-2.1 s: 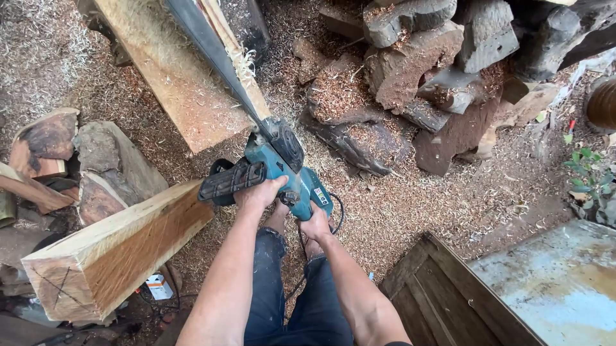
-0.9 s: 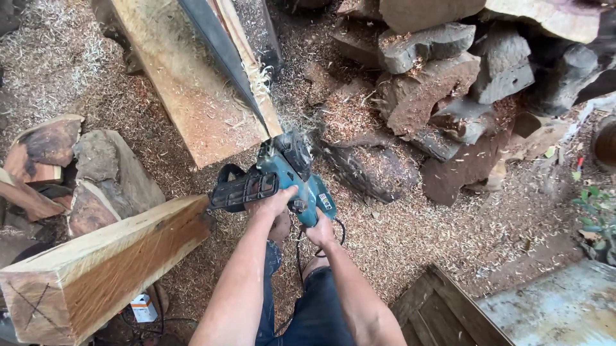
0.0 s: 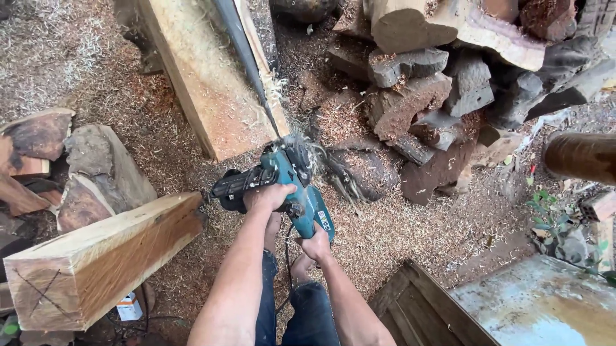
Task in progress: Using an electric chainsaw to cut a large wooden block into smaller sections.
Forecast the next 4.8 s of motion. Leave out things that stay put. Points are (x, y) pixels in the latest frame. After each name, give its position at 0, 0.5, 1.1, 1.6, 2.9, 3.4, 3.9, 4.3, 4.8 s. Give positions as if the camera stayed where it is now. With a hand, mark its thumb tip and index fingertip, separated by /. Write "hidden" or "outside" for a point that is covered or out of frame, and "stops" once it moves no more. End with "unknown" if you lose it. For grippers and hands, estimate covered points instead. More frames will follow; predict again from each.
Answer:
teal electric chainsaw: (285, 169) (285, 167) (285, 167) (297, 217) (196, 104) (187, 65) (173, 36) (166, 26) (159, 13)
left hand: (304, 188)/(276, 185) (301, 193)/(272, 180) (304, 187)/(281, 195) (312, 244)/(287, 230) (142, 122)/(155, 115) (152, 81)/(159, 73) (145, 56)/(150, 51) (136, 48)/(144, 44) (128, 38)/(140, 36)
right hand: (293, 240)/(302, 230) (297, 244)/(301, 233) (293, 238)/(303, 227) (296, 299)/(324, 281) (191, 251)/(234, 232) (162, 219)/(213, 211) (150, 195)/(208, 188) (140, 190)/(200, 184) (130, 181)/(193, 176)

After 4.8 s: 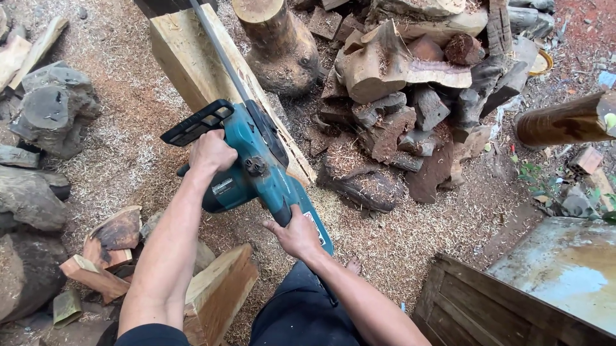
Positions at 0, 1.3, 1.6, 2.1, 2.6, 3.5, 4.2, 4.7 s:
teal electric chainsaw: (246, 137) (297, 215) (308, 231) (313, 241) (318, 246) stops
left hand: (228, 153)/(229, 149) (278, 234)/(276, 224) (288, 249)/(286, 239) (296, 258)/(292, 247) (305, 263)/(298, 252) (309, 263)/(300, 254) (310, 265)/(302, 256) (315, 264)/(304, 257)
right hand: (259, 224)/(281, 216) (320, 301)/(334, 290) (331, 315)/(344, 301) (333, 326)/(347, 310) (338, 331)/(351, 318) (341, 331)/(354, 321) stops

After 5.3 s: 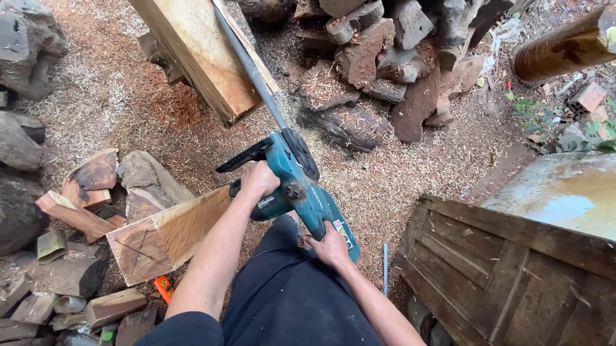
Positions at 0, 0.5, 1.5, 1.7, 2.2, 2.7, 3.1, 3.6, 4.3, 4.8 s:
teal electric chainsaw: (286, 161) (272, 142) (274, 141) (272, 138) (275, 142) (278, 140) (276, 132) (279, 132) (282, 134) (284, 138)
left hand: (277, 177)/(268, 173) (262, 160)/(253, 156) (259, 163)/(260, 160) (253, 160)/(256, 161) (267, 159)/(258, 156) (274, 160)/(263, 157) (269, 152)/(259, 150) (277, 153)/(268, 152) (280, 153)/(270, 154) (283, 156)/(271, 157)
right hand: (305, 237)/(319, 230) (292, 220)/(306, 215) (294, 217)/(308, 212) (291, 215)/(303, 210) (294, 218)/(308, 214) (299, 212)/(310, 209) (299, 201)/(307, 195) (307, 195)/(314, 190) (309, 196)/(314, 191) (308, 203)/(315, 199)

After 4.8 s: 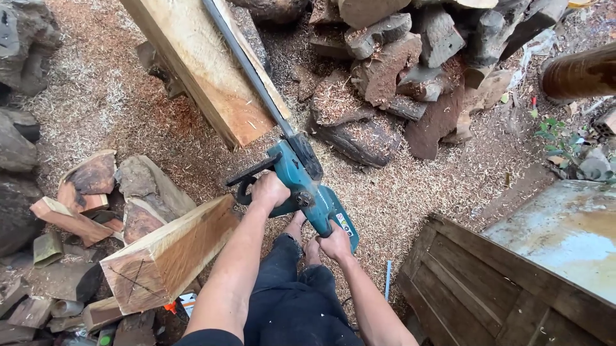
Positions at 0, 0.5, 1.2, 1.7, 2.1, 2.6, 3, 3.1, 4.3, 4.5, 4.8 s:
teal electric chainsaw: (293, 166) (293, 169) (294, 171) (296, 173) (300, 177) (302, 184) (288, 169) (288, 168) (326, 232) (337, 262) (312, 219)
left hand: (291, 189)/(278, 186) (288, 191)/(276, 187) (289, 196)/(277, 191) (289, 196)/(278, 191) (294, 199)/(281, 194) (297, 210)/(285, 204) (285, 194)/(272, 188) (284, 194)/(272, 188) (309, 254)/(310, 252) (327, 289)/(327, 284) (295, 263)/(295, 258)
right hand: (316, 238)/(323, 232) (317, 243)/(323, 236) (318, 248)/(322, 241) (320, 251)/(325, 243) (322, 257)/(327, 249) (324, 263)/(329, 256) (313, 250)/(318, 243) (313, 249)/(319, 242) (341, 298)/(350, 289) (345, 286)/(345, 275) (339, 285)/(351, 264)

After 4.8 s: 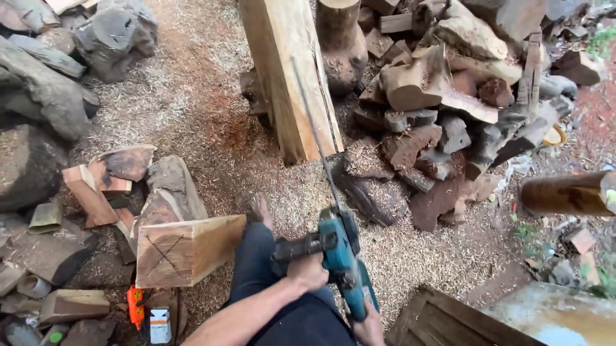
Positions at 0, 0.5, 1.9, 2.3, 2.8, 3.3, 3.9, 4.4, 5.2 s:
teal electric chainsaw: (337, 240) (238, 140) outside outside outside outside outside outside outside
left hand: (321, 271)/(320, 268) (224, 162)/(217, 165) outside outside outside outside outside outside outside
right hand: (345, 313)/(358, 296) (267, 199)/(288, 189) outside outside outside outside outside outside outside

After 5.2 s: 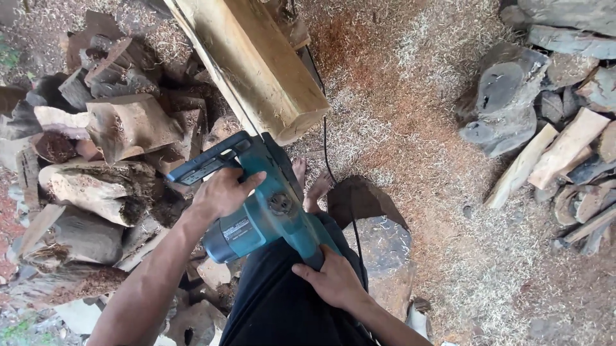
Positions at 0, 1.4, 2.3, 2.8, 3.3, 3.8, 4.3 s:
teal electric chainsaw: (267, 173) (278, 181) (273, 174) (277, 180) (282, 186) (278, 189) (277, 182)
left hand: (264, 172)/(247, 193) (280, 183)/(261, 205) (276, 176)/(256, 199) (279, 183)/(259, 201) (286, 199)/(267, 209) (285, 202)/(266, 212) (282, 192)/(262, 207)
right hand: (293, 265)/(311, 253) (312, 270)/(325, 257) (306, 260)/(317, 255) (310, 261)/(320, 251) (316, 262)/(324, 254) (309, 263)/(314, 255) (309, 263)/(313, 255)

